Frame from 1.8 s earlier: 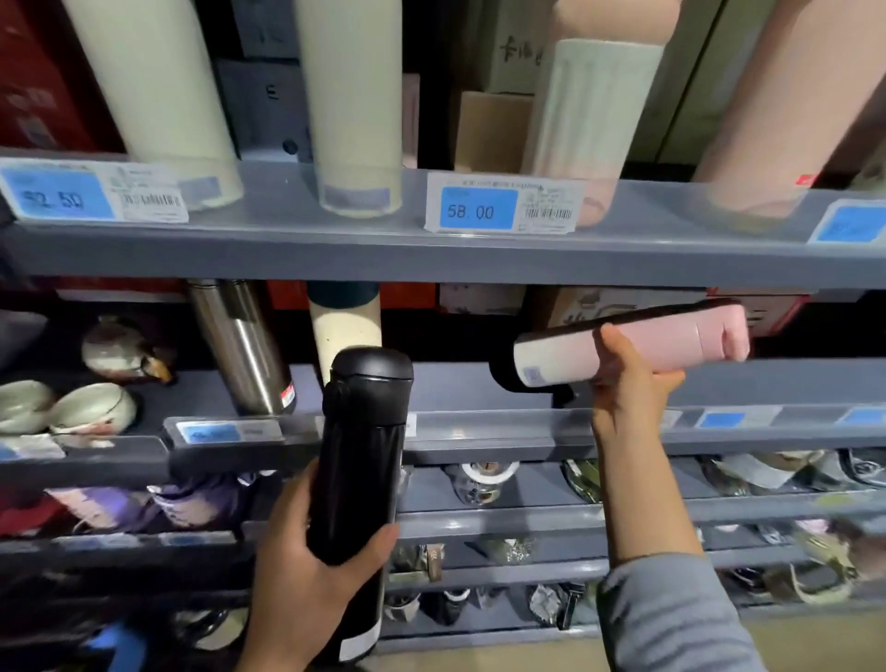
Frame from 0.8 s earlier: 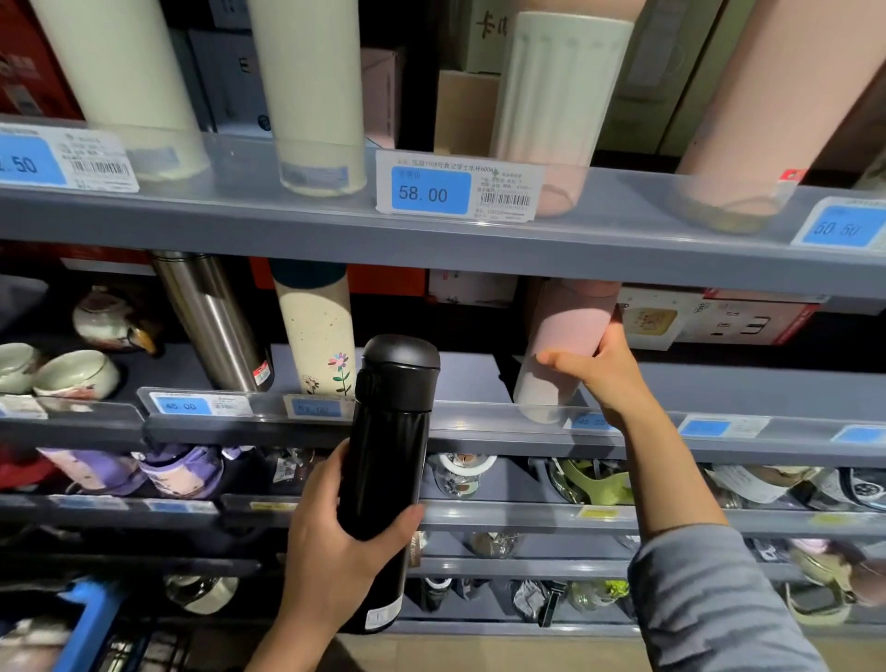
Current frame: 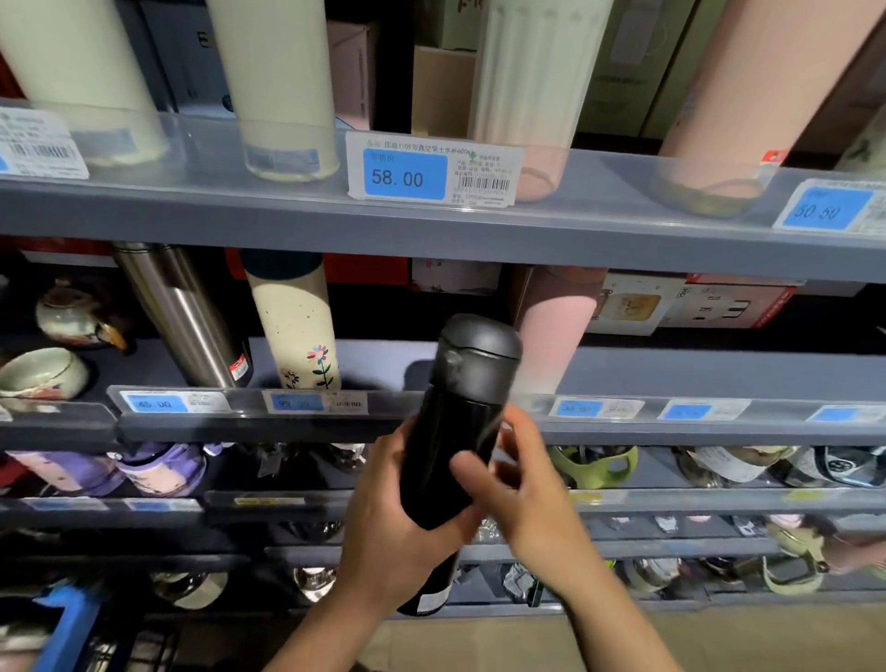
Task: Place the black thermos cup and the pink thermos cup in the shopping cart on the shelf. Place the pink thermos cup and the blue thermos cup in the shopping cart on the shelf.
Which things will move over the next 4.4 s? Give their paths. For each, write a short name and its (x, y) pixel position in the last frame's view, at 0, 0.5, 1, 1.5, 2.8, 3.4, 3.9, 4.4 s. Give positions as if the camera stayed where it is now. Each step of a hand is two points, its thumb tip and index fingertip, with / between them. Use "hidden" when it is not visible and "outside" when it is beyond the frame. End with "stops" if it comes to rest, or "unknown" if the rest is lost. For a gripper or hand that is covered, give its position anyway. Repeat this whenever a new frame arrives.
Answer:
black thermos: (451, 450) (396, 393) (391, 344) (418, 322) (426, 318) stops
left hand: (487, 515)/(442, 423) (310, 425)/(259, 375) (319, 428)/(263, 390) (318, 426)/(261, 388) (322, 431)/(263, 390) (231, 527)/(210, 497) outside outside
right hand: (440, 458)/(471, 403) (384, 353)/(410, 330) (386, 310)/(408, 302) (407, 309)/(448, 288) (402, 368)/(449, 303) (273, 534)/(263, 497) outside outside

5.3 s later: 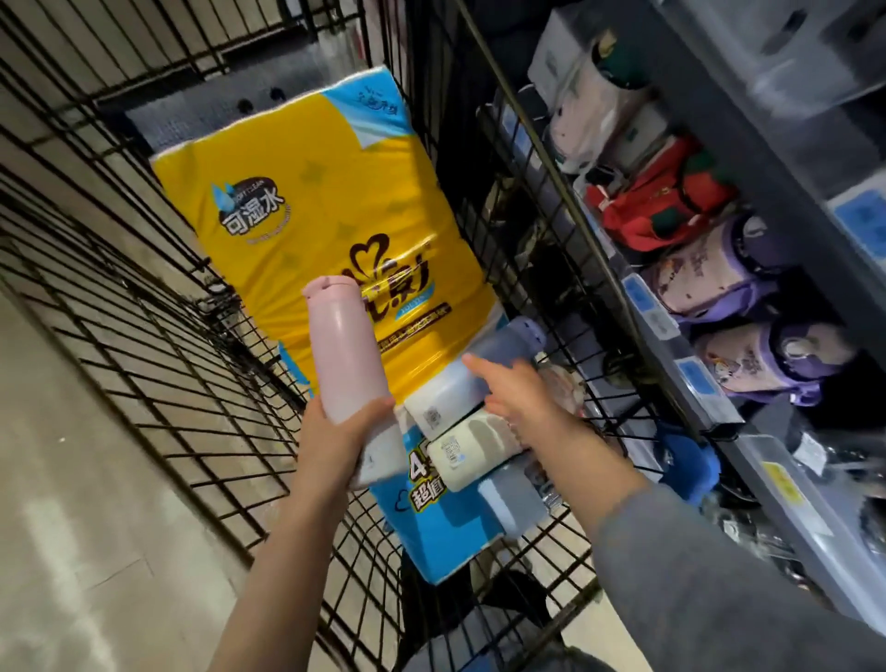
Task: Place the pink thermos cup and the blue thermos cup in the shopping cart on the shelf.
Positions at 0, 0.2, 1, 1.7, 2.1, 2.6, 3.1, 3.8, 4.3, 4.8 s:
pink-to-white gradient thermos: (352, 377) (343, 372) (364, 368) outside outside outside outside outside outside outside
blue-to-white gradient thermos: (473, 377) (473, 368) (472, 357) outside outside hidden hidden outside outside hidden
left hand: (400, 410)/(366, 390) (395, 407)/(364, 389) (415, 411)/(368, 380) outside/(709, 568) outside outside outside outside outside unknown
right hand: (457, 353)/(493, 367) (444, 337)/(479, 361) (430, 358)/(484, 333) outside outside unknown

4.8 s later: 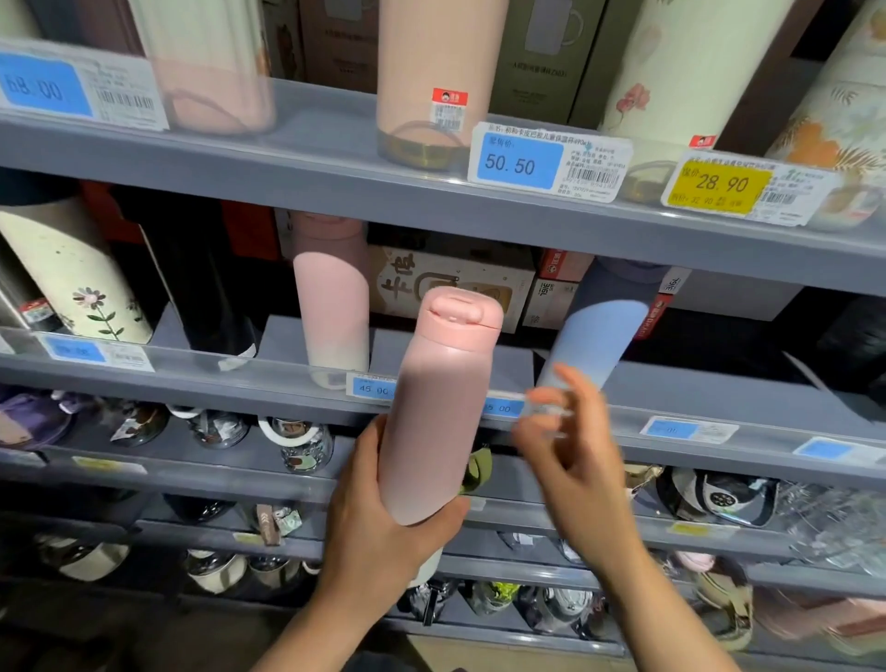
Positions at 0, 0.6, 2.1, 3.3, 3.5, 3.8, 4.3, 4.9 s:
pink-to-white gradient thermos: (433, 423) (448, 344) (460, 312) hidden hidden hidden hidden hidden
left hand: (474, 519)/(408, 421) (331, 397)/(278, 342) (319, 419)/(284, 362) outside outside outside outside outside
right hand: (511, 431)/(540, 359) (428, 327)/(472, 301) (427, 328)/(478, 311) outside outside outside outside outside

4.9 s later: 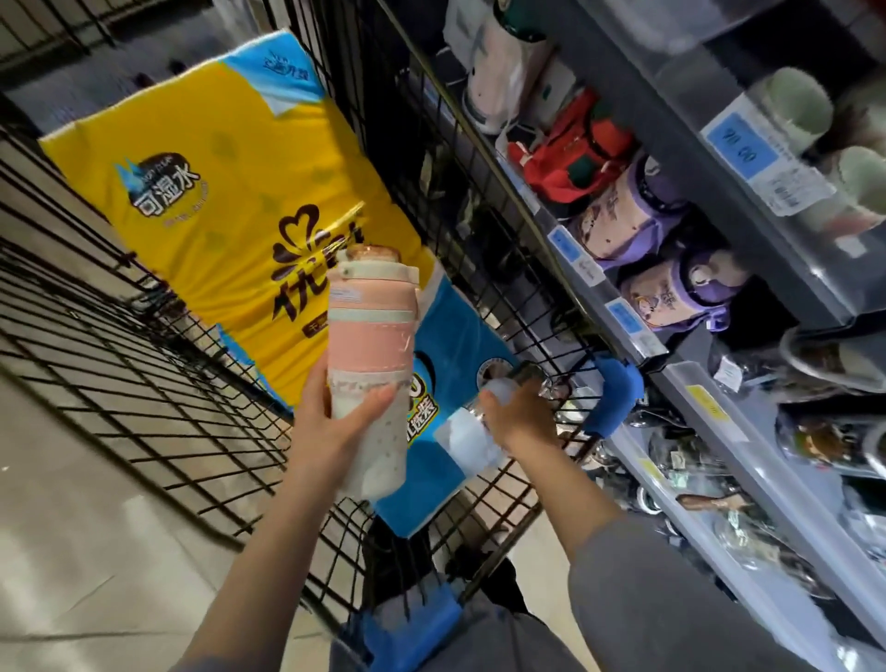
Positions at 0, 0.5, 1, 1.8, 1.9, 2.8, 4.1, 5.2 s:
pink and cream patterned thermos: (371, 371) (390, 377) (343, 374) outside outside outside outside outside
short light-blue thermos with steel cap: (489, 420) (493, 409) (493, 422) outside outside outside outside outside
left hand: (391, 396)/(358, 343) (424, 432)/(383, 353) (388, 451)/(327, 347) outside outside outside outside outside
right hand: (483, 388)/(513, 384) (456, 399)/(535, 372) (455, 433)/(542, 356) outside outside outside outside outside

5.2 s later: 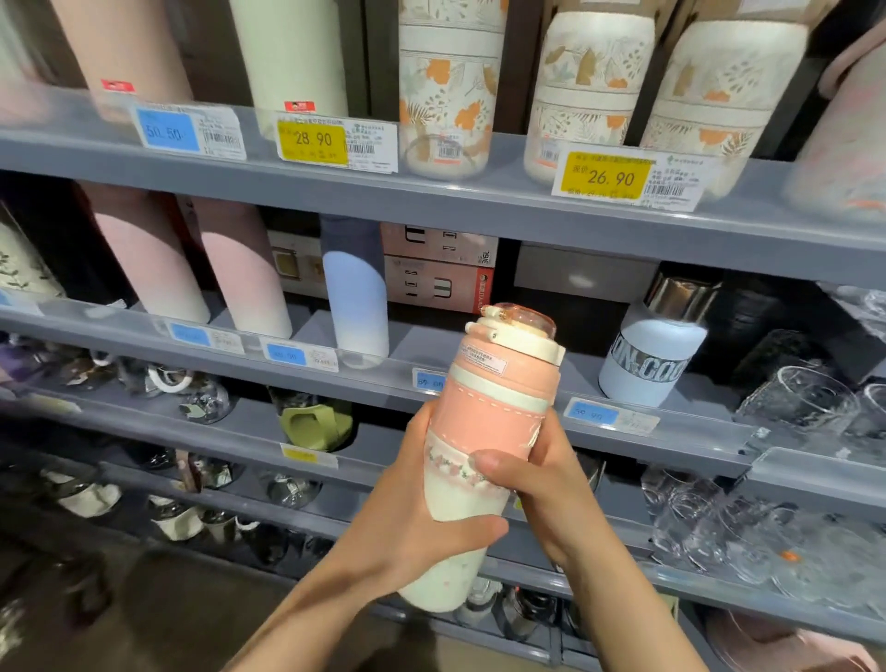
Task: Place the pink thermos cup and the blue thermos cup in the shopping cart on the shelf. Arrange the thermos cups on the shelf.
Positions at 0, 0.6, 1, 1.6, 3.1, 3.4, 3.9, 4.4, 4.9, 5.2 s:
pink and cream patterned thermos: (478, 450) (513, 325) (531, 307) (493, 307) (498, 318) (498, 318) (498, 318) (498, 318) hidden hidden
left hand: (510, 524)/(472, 395) (425, 405)/(404, 358) (425, 405)/(405, 360) (423, 411)/(404, 360) (286, 420)/(310, 405) (83, 445)/(127, 430) outside outside outside outside
right hand: (475, 470)/(484, 395) (509, 293)/(521, 290) (502, 285)/(566, 288) (446, 318)/(510, 296) (349, 389)/(375, 359) (148, 432)/(174, 400) outside outside outside outside

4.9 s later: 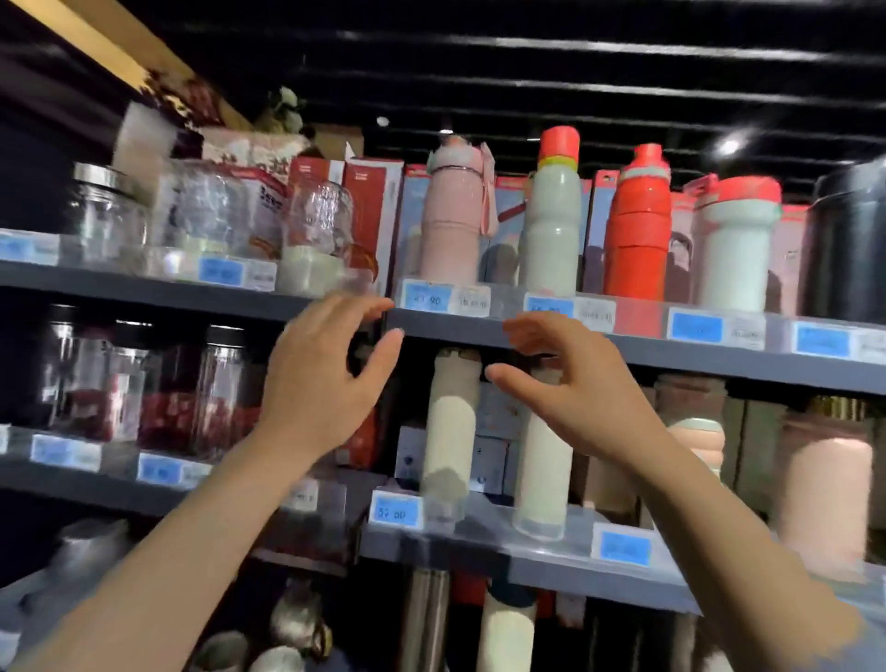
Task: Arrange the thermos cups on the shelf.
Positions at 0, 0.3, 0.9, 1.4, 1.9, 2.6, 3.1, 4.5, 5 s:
left hand: (395, 328)/(391, 305) (395, 285)/(380, 248) (386, 295)/(381, 270) (383, 292)/(377, 267) (382, 292)/(378, 269) (381, 293)/(376, 274) (381, 293)/(376, 276) (437, 294)/(426, 257) (446, 301)/(435, 274)
right hand: (486, 368)/(494, 329) (475, 262)/(494, 232) (409, 259)/(484, 197) (418, 252)/(481, 206) (428, 247)/(495, 192) (421, 265)/(489, 197) (423, 260)/(479, 205) (531, 267)/(565, 219) (511, 265)/(584, 215)

